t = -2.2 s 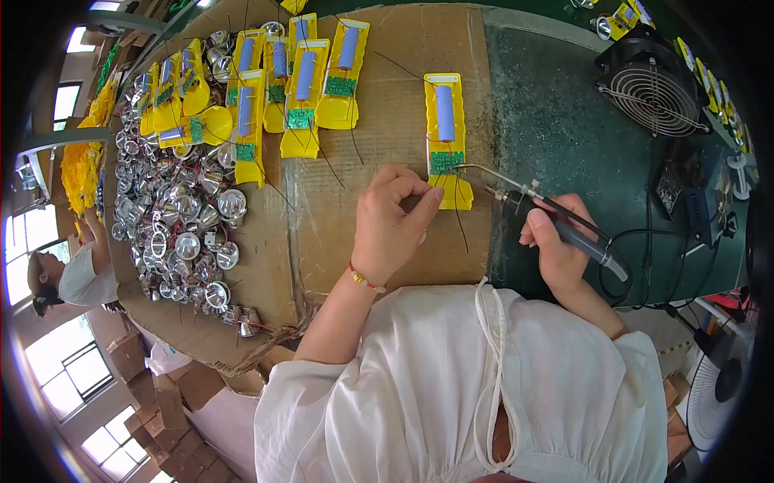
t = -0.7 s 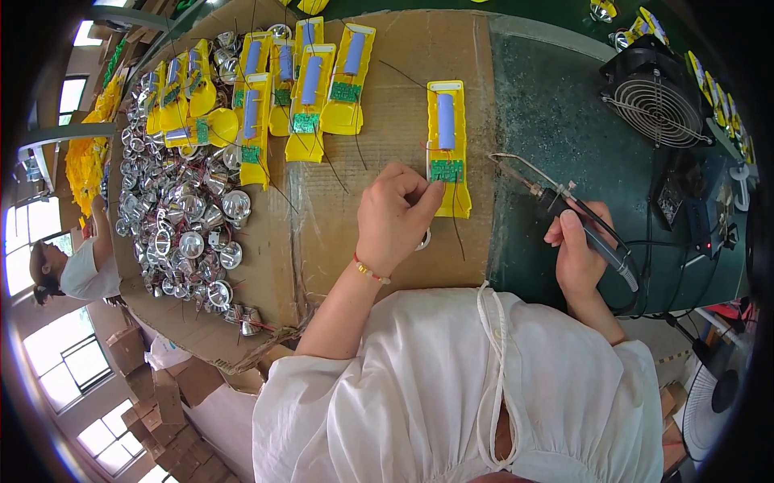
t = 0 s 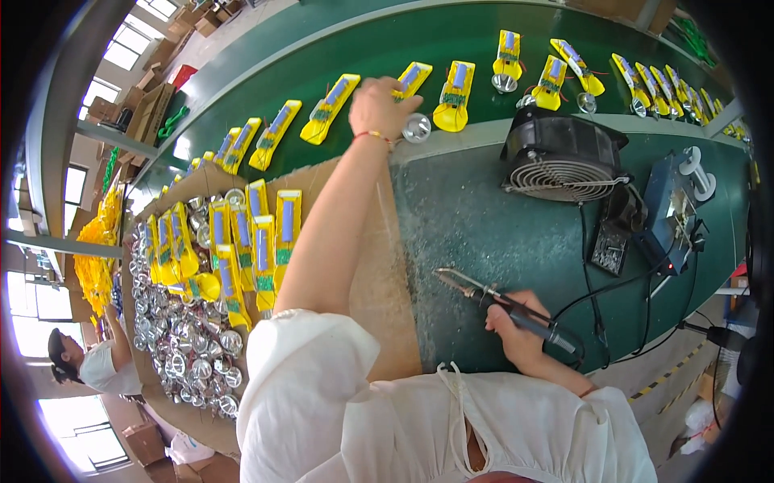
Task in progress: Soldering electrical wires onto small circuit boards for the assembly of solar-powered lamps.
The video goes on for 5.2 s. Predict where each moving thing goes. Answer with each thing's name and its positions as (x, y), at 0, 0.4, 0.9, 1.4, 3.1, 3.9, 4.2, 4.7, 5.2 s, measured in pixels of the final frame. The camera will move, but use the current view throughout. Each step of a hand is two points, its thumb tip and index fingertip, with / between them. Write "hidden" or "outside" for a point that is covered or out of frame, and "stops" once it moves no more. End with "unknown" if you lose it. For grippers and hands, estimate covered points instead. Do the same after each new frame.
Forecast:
soldering iron: (520, 314) (521, 310) (535, 292) (504, 333) (496, 339) (492, 343) (484, 344) (472, 348) (452, 344)
yellow lamp housing with circuit board: (409, 82) (369, 156) (343, 327) stops
silver reflector with wires: hidden hidden (231, 333) (315, 351) (406, 356) (352, 370) (358, 373) hidden hidden
left hand: (416, 99)/(399, 88) (378, 191)/(358, 187) (248, 318)/(226, 317) (281, 333)/(286, 329) (393, 347)/(391, 353) (332, 337)/(332, 335) (360, 343)/(357, 339) (357, 341)/(356, 338) (364, 336)/(364, 336)
right hand: (490, 306)/(500, 302) (498, 301)/(505, 293) (519, 285)/(520, 281) (483, 329)/(490, 317) (472, 332)/(479, 322) (471, 336)/(478, 325) (463, 341)/(471, 330) (452, 346)/(459, 333) (429, 342)/(437, 334)

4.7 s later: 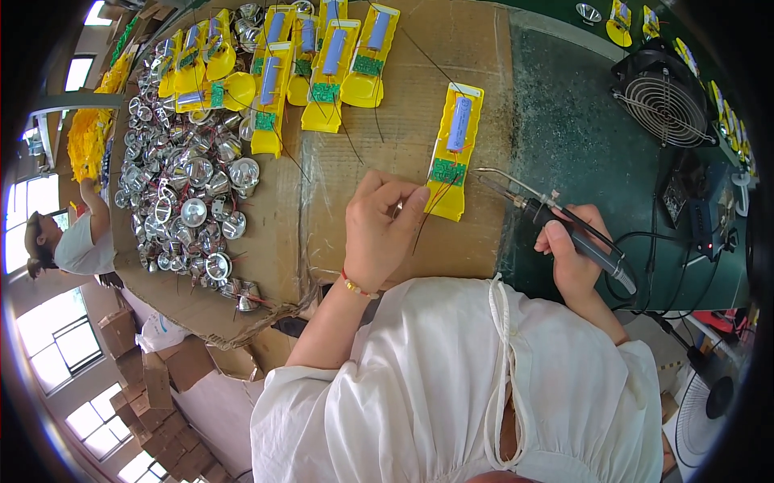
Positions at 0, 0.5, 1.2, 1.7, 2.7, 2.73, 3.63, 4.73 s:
soldering iron: (568, 231) (547, 221) (585, 223) (592, 217) (612, 205) (611, 206) (603, 218) (563, 228)
yellow lamp housing with circuit board: (455, 150) (455, 150) (467, 139) outside stops
yellow lamp housing with circuit board: outside outside outside outside (466, 139) stops
silver reflector with wires: hidden hidden (418, 222) (571, 11) stops
left hand: (424, 193)/(421, 190) (435, 189)/(431, 190) (416, 185)/(411, 182) outside (280, 122)/(230, 112) (257, 127)/(214, 124) (301, 193)/(307, 179) (439, 177)/(433, 180)
right hand: (549, 222)/(555, 212) (522, 210)/(530, 205) (567, 209)/(571, 204) (569, 200)/(575, 198) (598, 187)/(594, 187) (597, 187)/(593, 187) (589, 203)/(588, 198) (535, 216)/(544, 209)

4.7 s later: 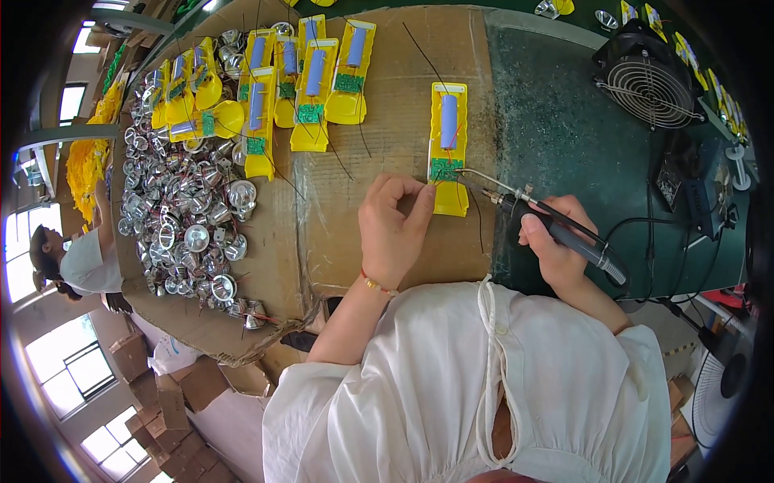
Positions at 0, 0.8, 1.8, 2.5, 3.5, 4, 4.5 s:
soldering iron: (554, 226) hidden (567, 218) (590, 212) (602, 199) (596, 204) (583, 214)
yellow lamp housing with circuit board: (449, 149) (449, 149) (449, 149) outside (593, 14) stops
silver reflector with wires: hidden hidden hidden (514, 35) (547, 5) stops
silver reflector with wires: hidden hidden hidden hidden hidden (312, 187) (352, 158)
left hand: (427, 187)/(422, 190) (427, 186)/(422, 190) (424, 190)/(421, 192) (503, 14)/(492, 12) (296, 181)/(263, 169) (362, 220)/(356, 214) (329, 191)/(326, 168)

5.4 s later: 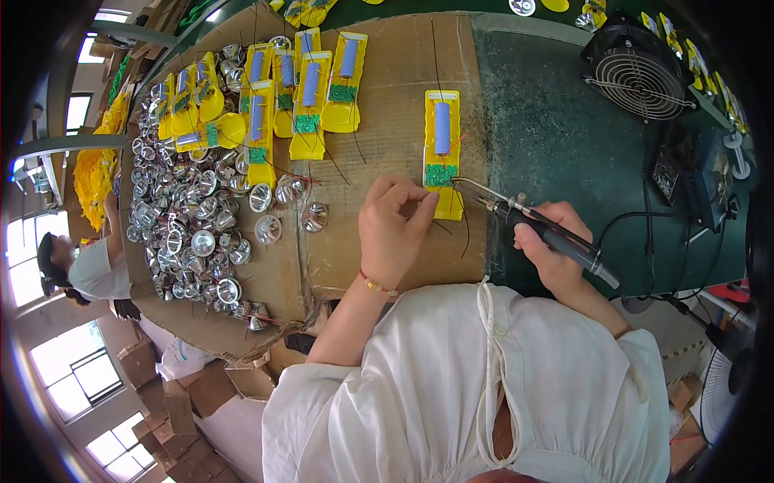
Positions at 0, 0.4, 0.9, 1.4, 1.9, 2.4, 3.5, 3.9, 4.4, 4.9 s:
soldering iron: (547, 233) (544, 228) (559, 227) (559, 230) (539, 217) (552, 219) (585, 212) (595, 198) (589, 219) (544, 221)
yellow lamp housing with circuit board: hidden hidden hidden hidden hidden hidden (446, 17) (434, 143) stops
silver reflector with wires: hidden hidden hidden (415, 226) (414, 233) (411, 234) (509, 2) stops
silver reflector with wires: (314, 217) (314, 217) (314, 217) (314, 217) (314, 217) (314, 217) (314, 217) (314, 217) (319, 207) (422, 231)
left hand: (431, 194)/(424, 193) (432, 190)/(425, 192) (430, 191)/(423, 191) (429, 202)/(421, 199) (433, 191)/(421, 198) (432, 191)/(419, 198) (457, 54)/(443, 62) (389, 201)/(370, 201) (315, 187)/(312, 185) (430, 182)/(424, 188)
right hand: (519, 226)/(530, 216) (518, 218)/(526, 211) (535, 217)/(541, 211) (531, 218)/(537, 209) (512, 207)/(519, 202) (527, 205)/(533, 199) (563, 196)/(569, 194) (578, 183)/(578, 182) (572, 202)/(574, 197) (519, 210)/(527, 202)

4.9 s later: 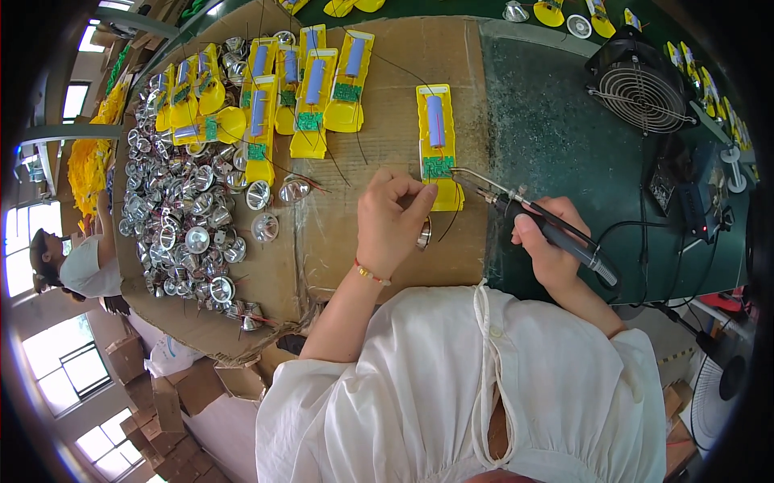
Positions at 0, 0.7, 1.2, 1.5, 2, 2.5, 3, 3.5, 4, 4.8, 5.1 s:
soldering iron: (544, 228) (547, 219) (539, 216) (535, 214) (560, 215) (578, 218) (570, 223) (584, 200) (579, 228) (550, 217) (560, 220)
yellow lamp housing with circuit board: (438, 146) (438, 146) (438, 146) (438, 146) (438, 146) (486, 83) (536, 2) stops
yellow lamp housing with circuit board: outside outside outside outside outside outside outside (442, 150) stops
silver reflector with wires: (422, 234) (426, 232) (423, 230) (426, 229) (422, 231) (466, 156) (528, 19) stops
silver reflector with wires: (294, 190) (294, 190) (294, 190) (294, 190) (294, 190) (294, 190) (294, 190) (294, 190) (377, 236) hidden hidden
left hand: (432, 186)/(425, 192) (431, 184)/(424, 192) (429, 190)/(424, 193) (430, 191)/(427, 193) (427, 190)/(422, 193) (450, 121)/(446, 127) (478, 2)/outside (439, 194)/(409, 174) (384, 198)/(380, 194) (429, 188)/(424, 193) (427, 188)/(422, 195)
right hand: (520, 217)/(528, 209) (525, 209)/(531, 204) (513, 204)/(519, 201) (509, 201)/(515, 198) (539, 201)/(542, 196) (556, 200)/(560, 199) (542, 211)/(551, 206) (568, 189)/(570, 186) (557, 215)/(562, 208) (523, 203)/(529, 199) (536, 205)/(540, 199)

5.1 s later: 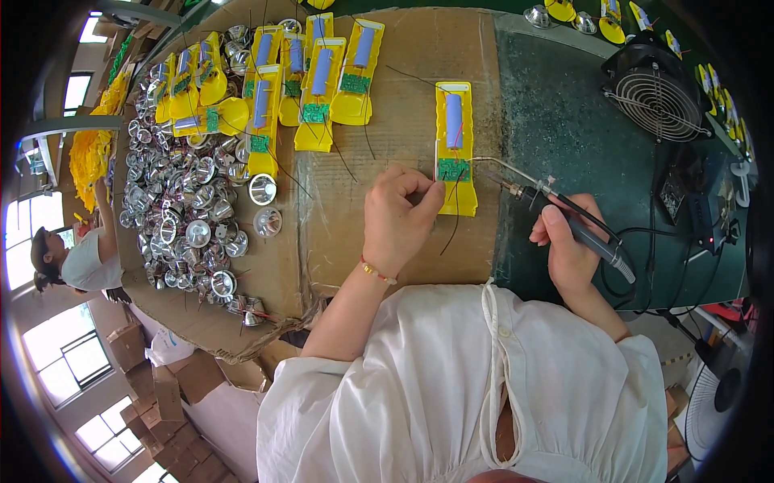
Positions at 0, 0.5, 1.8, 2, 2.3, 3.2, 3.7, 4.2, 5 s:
soldering iron: (571, 225) (564, 231) (588, 220) (584, 220) (579, 221) (592, 203) (594, 227) (549, 255) (554, 259)
yellow lamp housing with circuit board: (455, 149) (455, 149) (463, 138) (517, 36) outside stops
yellow lamp housing with circuit board: outside outside outside outside outside (458, 167) stops
silver reflector with wires: hidden hidden (448, 226) (498, 98) outside stops
silver reflector with wires: (262, 190) (262, 190) (262, 190) (262, 190) (262, 190) (262, 190) (310, 206) (353, 223) (421, 251)
left hand: (436, 185)/(431, 192) (446, 192)/(442, 188) (443, 187)/(434, 192) (493, 59)/(477, 60) outside (439, 222)/(425, 216) (338, 187)/(332, 190) (433, 210)/(428, 207) (436, 208)/(431, 205)
right hand: (548, 208)/(551, 202) (541, 219)/(547, 211) (574, 206)/(576, 204) (565, 206)/(570, 203) (558, 208)/(566, 205) (582, 189)/(581, 186) (576, 213)/(578, 206) (521, 244)/(532, 236) (529, 246)/(537, 236)

